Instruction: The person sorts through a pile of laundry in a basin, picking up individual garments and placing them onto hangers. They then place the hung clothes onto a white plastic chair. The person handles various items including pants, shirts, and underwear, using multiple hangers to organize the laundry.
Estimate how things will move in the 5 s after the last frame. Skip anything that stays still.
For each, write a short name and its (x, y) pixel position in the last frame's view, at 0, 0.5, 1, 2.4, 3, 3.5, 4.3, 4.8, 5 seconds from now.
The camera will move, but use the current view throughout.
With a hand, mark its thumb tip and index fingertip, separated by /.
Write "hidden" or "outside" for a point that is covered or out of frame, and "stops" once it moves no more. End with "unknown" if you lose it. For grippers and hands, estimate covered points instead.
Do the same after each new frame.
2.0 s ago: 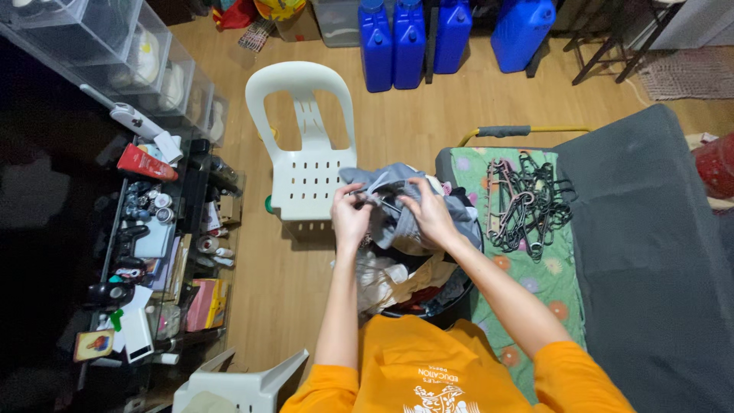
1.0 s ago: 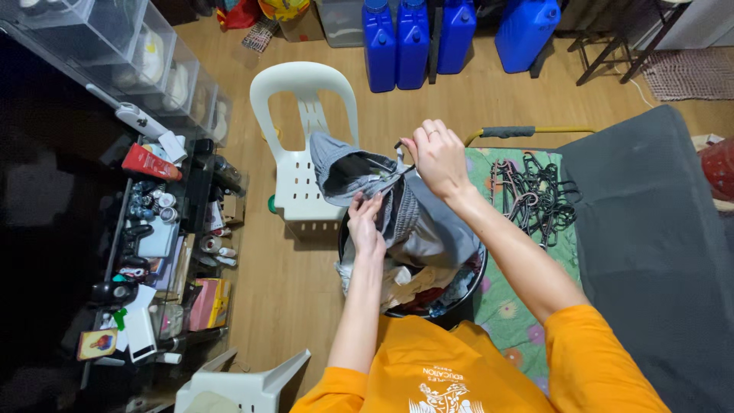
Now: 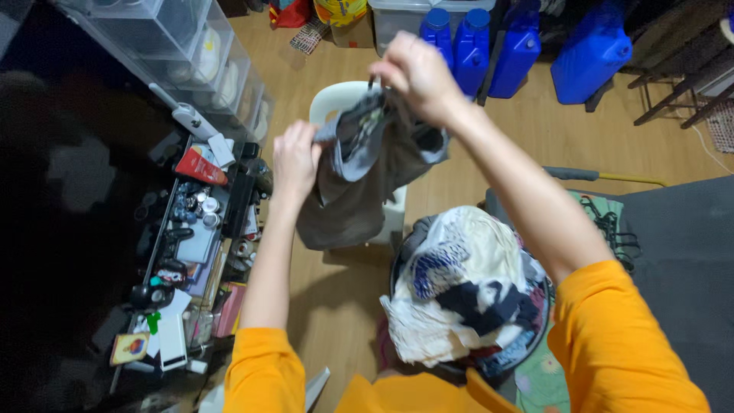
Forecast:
gray shorts: (361, 172) (341, 186) (351, 190) (368, 198) stops
black plastic hanger: (378, 98) (341, 175) (349, 164) (368, 202) stops
pink plastic hanger: (561, 260) (561, 260) (561, 260) (542, 257) (541, 258) (570, 197) (524, 264) (567, 196) (576, 199)
white T-shirt with navy sleeves: (459, 319) (459, 319) (459, 319) (459, 319) (459, 319) (459, 319) (469, 304) (541, 283) (554, 270)
left hand: (319, 145)/(317, 131) (306, 192)/(308, 184) (322, 168)/(323, 158) (546, 242)/(542, 237) (540, 239)/(536, 234) (445, 262)/(440, 254) (488, 289)/(477, 277) (588, 231)/(598, 233) (629, 205)/(641, 224)
right hand: (375, 71)/(392, 70) (390, 170)/(393, 173) (392, 183)/(392, 174) (546, 268)/(556, 271) (567, 263)/(563, 258) (598, 208)/(603, 214) (541, 251)/(531, 251) (604, 287)/(597, 248) (611, 277)/(592, 220)

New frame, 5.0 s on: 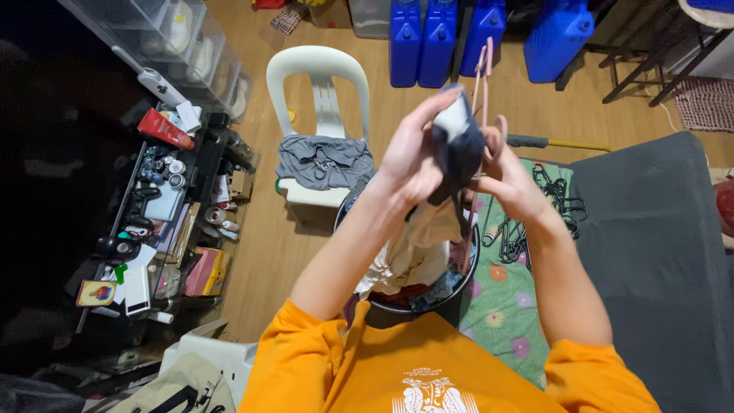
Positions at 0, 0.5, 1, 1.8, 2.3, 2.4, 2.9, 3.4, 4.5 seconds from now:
pink plastic hanger: (482, 132) (520, 185) (623, 144) (490, 85) (474, 44) (475, 68) (495, 93) (512, 92) (268, 55)
white T-shirt with navy sleeves: (442, 189) (445, 177) (522, 109) (447, 95) (422, 100) (423, 104) (438, 113) (457, 121) (244, 139)
blue and white striped tank top: (361, 199) (361, 199) (376, 203) (339, 206) (316, 208) (329, 222) (333, 169) (417, 230) (256, 180)
left hand: (451, 92)/(465, 112) (410, 83)/(445, 80) (380, 224)/(382, 211) (443, 79)/(445, 66) (335, 199)/(313, 198) (337, 216)/(328, 233) (344, 202)/(336, 176) (428, 224)/(416, 192) (255, 90)/(256, 82)
right hand: (470, 182)/(464, 134) (490, 135)/(480, 100) (596, 12)/(588, 4) (482, 32)/(485, 33) (462, 65)/(461, 66) (462, 76)/(461, 79) (489, 76)/(489, 78) (494, 77)/(495, 76) (289, 102)/(276, 80)

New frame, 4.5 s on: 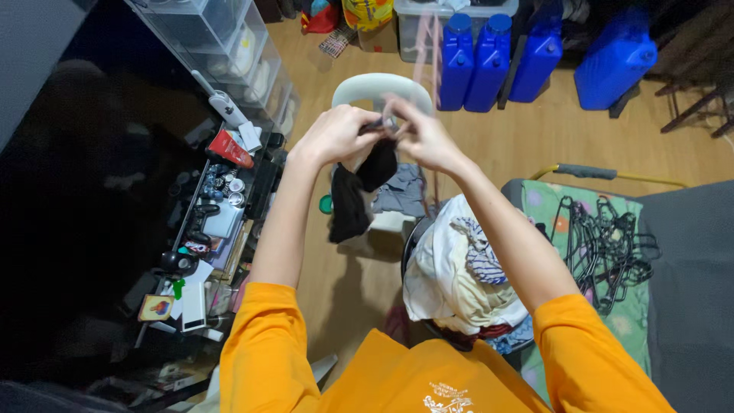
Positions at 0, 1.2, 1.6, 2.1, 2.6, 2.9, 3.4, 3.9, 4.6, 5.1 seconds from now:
pink plastic hanger: (427, 103) (457, 137) (409, 153) (413, 133) (364, 119) (357, 102) (337, 114) (326, 128) (333, 117) (357, 107)
white T-shirt with navy sleeves: (365, 178) (337, 195) (337, 177) (325, 214) (305, 206) (295, 207) (288, 206) (290, 208) (342, 169) (370, 162)
left hand: (384, 132)/(381, 123) (274, 188)/(268, 179) (276, 225)/(287, 204) (243, 170)/(260, 153) (251, 155)/(259, 153) (253, 146)/(251, 146) (219, 122)/(230, 126) (208, 115)/(219, 112) (227, 143)/(234, 133) (255, 127)/(248, 122)
right hand: (401, 140)/(390, 119) (422, 145)/(418, 137) (398, 161)/(384, 152) (403, 146)/(391, 136) (371, 109)/(373, 91) (394, 87)/(383, 114) (380, 111)/(377, 137) (361, 141)/(356, 161) (354, 97)/(367, 113) (395, 88)/(417, 116)

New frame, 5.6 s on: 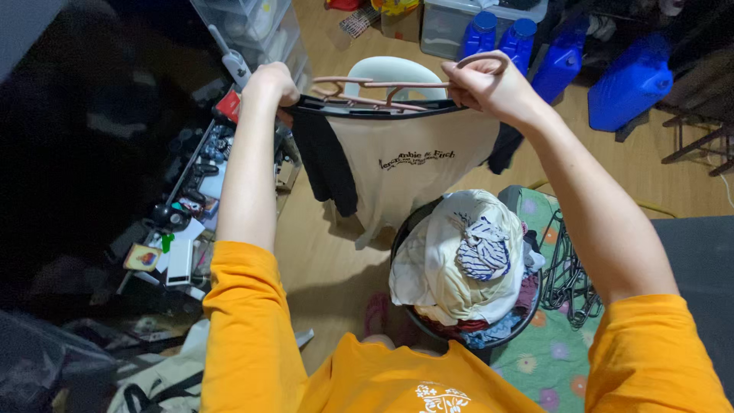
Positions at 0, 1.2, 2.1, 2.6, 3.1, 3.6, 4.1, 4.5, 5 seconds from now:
pink plastic hanger: (401, 86) (372, 33) (414, 4) hidden hidden hidden hidden hidden hidden
white T-shirt with navy sleeves: (396, 161) (367, 100) (391, 88) (395, 107) (394, 100) stops
blue and white striped tank top: (482, 249) (482, 249) (482, 249) (482, 249) (482, 249) (482, 249) (482, 249) (481, 233) (495, 222)
black plastic hanger: hidden hidden hidden hidden hidden (552, 243) (570, 249) (641, 216) (647, 226)
left hand: (289, 102)/(281, 95) (326, 34)/(322, 32) (385, 1)/outside (393, 51)/(389, 53) (498, 126)/(500, 121) (533, 204)/(525, 204) (543, 182)/(536, 183) (493, 208)/(485, 187) (492, 177)/(484, 181)
right hand: (447, 67)/(455, 98) (455, 82)/(460, 74) (462, 37)/(464, 46) (443, 72)/(453, 66) (506, 176)/(512, 171) (554, 258)/(558, 263) (560, 258)/(567, 259) (642, 229)/(665, 220) (649, 207)/(626, 207)

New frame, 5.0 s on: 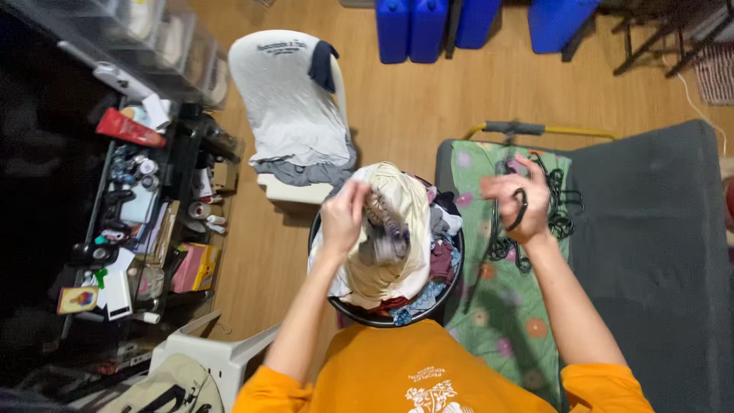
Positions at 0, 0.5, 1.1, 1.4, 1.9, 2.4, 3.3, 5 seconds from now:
blue and white striped tank top: (382, 229) (346, 224) (302, 231) (321, 241) (381, 205) (352, 207) (314, 201) (280, 113)
black plastic hanger: (505, 218) (453, 103) (405, 119) (344, 164) (414, 139) (517, 155) (428, 143) (391, 18)
left hand: (363, 187)/(360, 190) (365, 158)/(354, 143) (313, 129)/(302, 87) (335, 127)/(328, 101) (354, 222)/(346, 211) (269, 217)/(275, 188) (286, 143)/(318, 126) (213, 199)/(220, 188)
right hand: (501, 198)/(490, 195) (474, 161)/(468, 122) (412, 144)/(409, 139) (345, 193)/(341, 173) (406, 149)/(400, 156) (490, 127)/(481, 126) (451, 164)/(433, 200) outside

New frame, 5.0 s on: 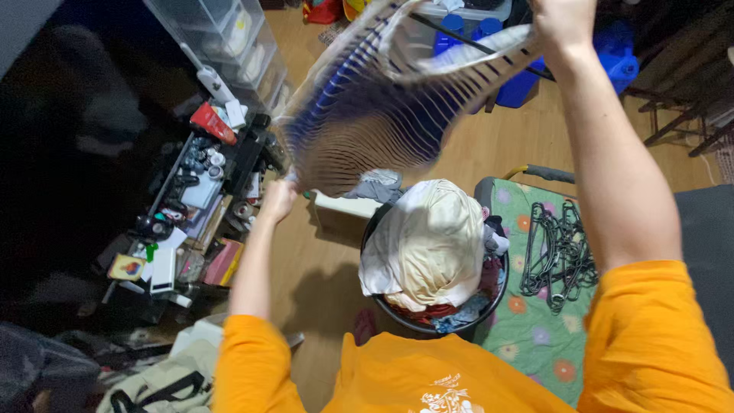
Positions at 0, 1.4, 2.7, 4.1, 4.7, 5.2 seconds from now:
blue and white striped tank top: (378, 109) (330, 125) (340, 137) stops
black plastic hanger: (487, 48) (348, 94) (393, 82) (393, 82) hidden hidden
black plastic hanger: hidden hidden hidden (578, 210) (602, 206) (560, 229)
cream garment: (436, 247) (436, 247) (436, 247) (418, 239) (367, 252) (372, 279)
left hand: (283, 182)/(290, 174) (282, 84)/(280, 83) (375, 122)/(377, 103) (465, 258)/(450, 233) (360, 236)/(353, 234) (360, 265)/(350, 259)
right hand: outside/(524, 3) (312, 68)/(320, 54) (439, 156)/(444, 140) (552, 245)/(568, 234) (585, 200)/(582, 192) (565, 204)/(543, 230)

